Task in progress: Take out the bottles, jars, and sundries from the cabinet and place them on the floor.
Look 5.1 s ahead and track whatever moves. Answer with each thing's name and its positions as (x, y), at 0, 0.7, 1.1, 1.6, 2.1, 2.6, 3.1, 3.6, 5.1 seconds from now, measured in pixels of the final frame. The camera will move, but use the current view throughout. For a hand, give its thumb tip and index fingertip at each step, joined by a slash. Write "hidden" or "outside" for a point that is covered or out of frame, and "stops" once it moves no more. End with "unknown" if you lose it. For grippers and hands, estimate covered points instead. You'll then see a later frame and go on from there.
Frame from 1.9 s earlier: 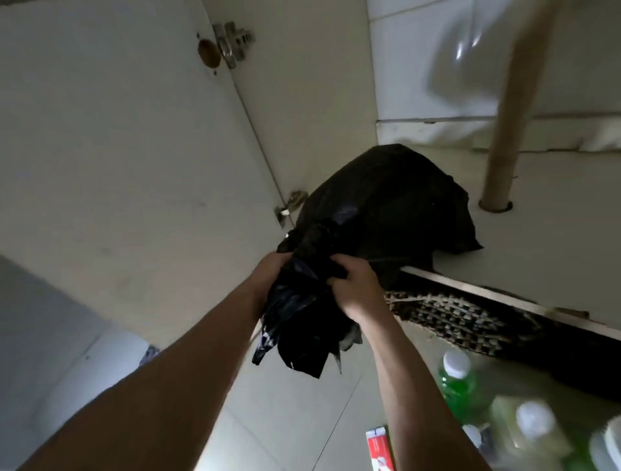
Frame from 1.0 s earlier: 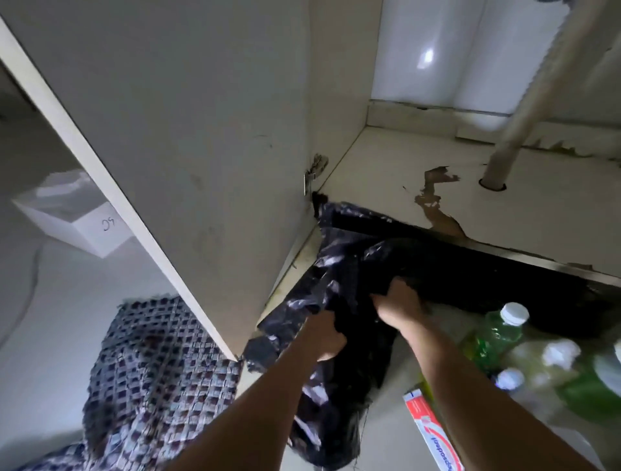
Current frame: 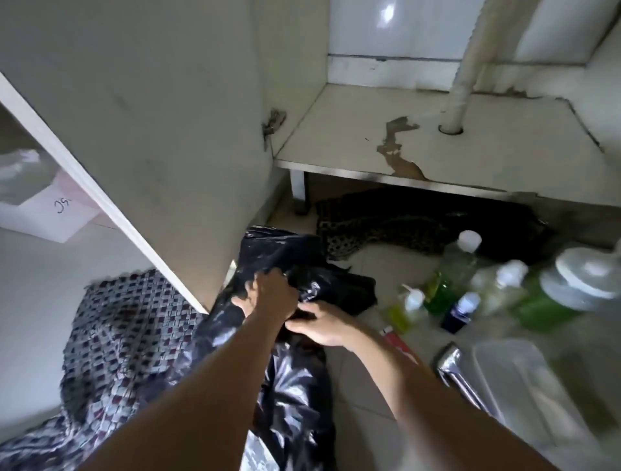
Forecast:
black plastic bag: (286, 340) (268, 346) stops
clear plastic container: (529, 398) (559, 416) (540, 403) outside (527, 469) outside outside outside outside
chrome sprayer head: (461, 379) (461, 379) (461, 379) (454, 378) (542, 443) outside stops
yellow toothbrush: hidden (452, 404) (452, 404) (452, 404) (452, 404) (452, 404) (427, 373) outside outside
red and white toothpaste tube: (398, 345) (398, 345) (398, 345) (398, 345) (398, 345) (398, 345) (398, 345) (398, 345) (426, 355)
left hand: (281, 288)/(279, 281) (534, 413)/(498, 404) (526, 463)/(506, 443) outside outside outside outside outside outside
right hand: (287, 322)/(295, 304) (533, 322)/(525, 326) (465, 368)/(459, 363) (446, 374)/(459, 346) (525, 436)/(549, 436) (494, 414)/(501, 421) (437, 393)/(446, 387) outside (450, 383)/(456, 376)

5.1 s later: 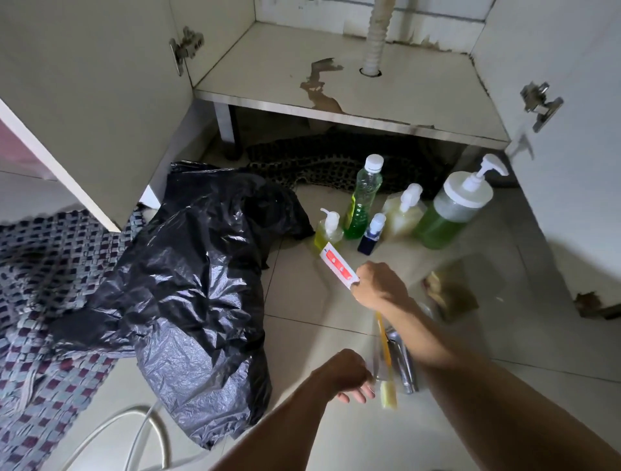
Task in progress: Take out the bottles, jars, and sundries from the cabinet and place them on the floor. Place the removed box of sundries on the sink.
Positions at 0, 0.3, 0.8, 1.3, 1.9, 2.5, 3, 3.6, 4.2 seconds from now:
clear plastic container: (403, 354) (406, 353) (409, 346) (403, 349) (424, 315) hidden hidden hidden hidden
chrome sprayer head: (403, 361) (403, 361) (403, 361) (403, 361) (429, 320) hidden hidden hidden hidden
yellow toothbrush: (385, 359) (385, 359) (385, 359) (385, 359) (399, 343) hidden hidden hidden hidden
red and white toothpaste tube: (342, 268) (427, 311) (382, 330) (385, 348) (400, 321) hidden hidden hidden hidden
left hand: (368, 381)/(370, 386) (363, 371)/(365, 375) (362, 362)/(362, 360) (370, 349)/(368, 343) (384, 340)/(370, 332) unknown
right hand: (357, 283)/(363, 279) (437, 317)/(444, 322) (390, 353)/(391, 356) (423, 357)/(434, 368) (460, 320)/(464, 342) unknown

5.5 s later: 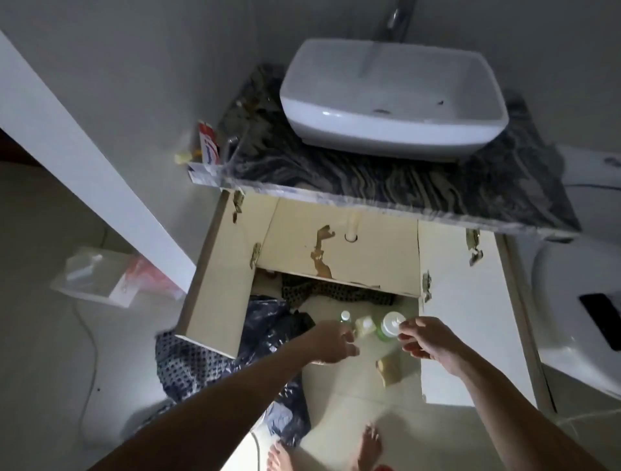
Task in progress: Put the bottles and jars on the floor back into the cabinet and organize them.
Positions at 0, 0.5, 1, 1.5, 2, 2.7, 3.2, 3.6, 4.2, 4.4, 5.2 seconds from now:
large pump bottle of green liquid: (390, 325) (390, 325) (394, 327) (392, 331) (403, 292) (404, 272) (410, 247) stops
left hand: (358, 348)/(350, 341) (377, 411)/(373, 394) (383, 331)/(386, 319) (386, 324)/(392, 322) (394, 291)/(399, 272) (393, 279)/(395, 261) (400, 257)/(405, 241) (405, 255)/(410, 235) (379, 281)/(383, 272) (366, 299)/(368, 293) (340, 330)/(347, 317)
right hand: (403, 329)/(401, 335) (399, 379)/(402, 380) (386, 338)/(400, 323) (385, 334)/(402, 316) (398, 295)/(411, 275) (398, 264)/(418, 257) (407, 240)/(425, 232) (412, 235)/(428, 229) (394, 272)/(404, 263) (386, 300)/(385, 292) (374, 334)/(370, 309)

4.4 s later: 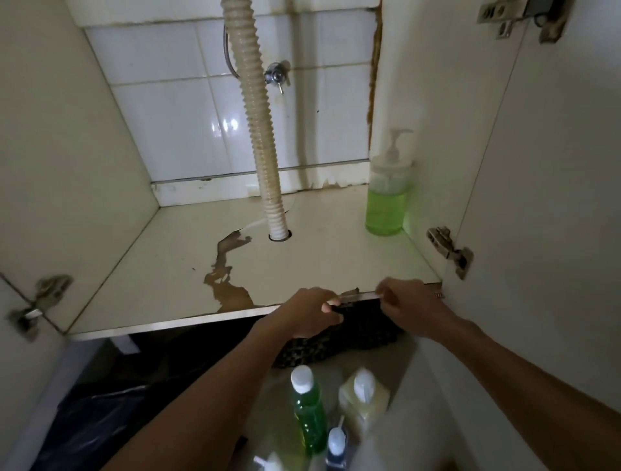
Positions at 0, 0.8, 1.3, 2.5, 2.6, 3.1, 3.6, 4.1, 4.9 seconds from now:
green dish soap bottle with white cap: (309, 413) (305, 415) (311, 404) (298, 242) (302, 238) (316, 216) (322, 198) stops
pale yellow pump bottle: (364, 400) (363, 402) (370, 406) (358, 256) (357, 247) (351, 219) (354, 207) stops
left hand: (339, 315)/(339, 305) (305, 430)/(315, 387) (323, 405)/(321, 369) (314, 251)/(294, 229) (319, 252)/(299, 227) (328, 233)/(309, 210) (334, 212)/(314, 194) (325, 237)/(302, 210) outside/(281, 433)
right hand: (384, 303)/(374, 290) (391, 409)/(359, 352) (386, 421)/(365, 357) (356, 260)/(362, 221) (356, 254)/(359, 216) (338, 229)/(370, 202) (344, 209)/(370, 185) (347, 223)/(362, 214) (358, 436)/(327, 426)

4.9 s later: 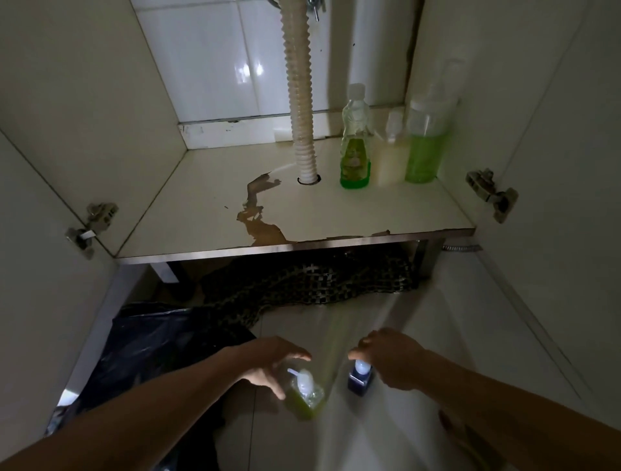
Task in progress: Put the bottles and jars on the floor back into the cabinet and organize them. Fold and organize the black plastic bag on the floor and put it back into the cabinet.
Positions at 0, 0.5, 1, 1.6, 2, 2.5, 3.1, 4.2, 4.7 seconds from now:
small pump bottle of yellow liquid: (306, 393) (309, 396) (315, 301) (298, 200) (297, 175) stops
small blue pump bottle: (361, 377) (358, 381) (377, 321) (330, 194) (320, 176) (321, 172) stops
worn brown sponge: (466, 437) hidden hidden hidden hidden hidden hidden (452, 312) (410, 207)
left hand: (284, 395)/(309, 354) (300, 401)/(310, 376) (309, 311)/(308, 295) (302, 208)/(295, 188) (296, 183)/(291, 162) (298, 180)/(291, 159) (318, 199)/(308, 176) (346, 269)/(339, 229) (352, 277)/(340, 230)
right hand: (382, 359)/(352, 351) (364, 376)/(364, 358) (372, 319)/(387, 304) (326, 189)/(329, 170) (316, 168)/(322, 144) (321, 153)/(321, 130) (366, 220)/(370, 214) (432, 308)/(440, 294) (411, 196)/(394, 186)

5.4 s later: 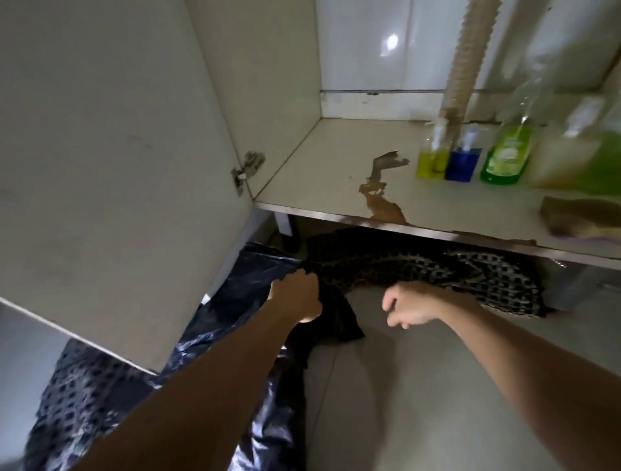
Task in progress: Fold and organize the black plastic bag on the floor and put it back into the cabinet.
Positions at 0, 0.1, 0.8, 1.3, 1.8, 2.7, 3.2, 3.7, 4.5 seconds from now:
black plastic bag: (262, 340) (262, 340) (244, 400) (230, 436) outside (234, 450) outside (341, 431) outside
left hand: (316, 302)/(310, 283) (302, 321)/(292, 293) (296, 320)/(260, 308) (267, 306)/(260, 288) (248, 332)/(250, 305) (424, 382)/(353, 168) unknown
right hand: (391, 322)/(385, 313) (373, 347)/(375, 333) (296, 385)/(297, 375) (276, 370)/(286, 360) (281, 338)/(304, 313) outside unknown

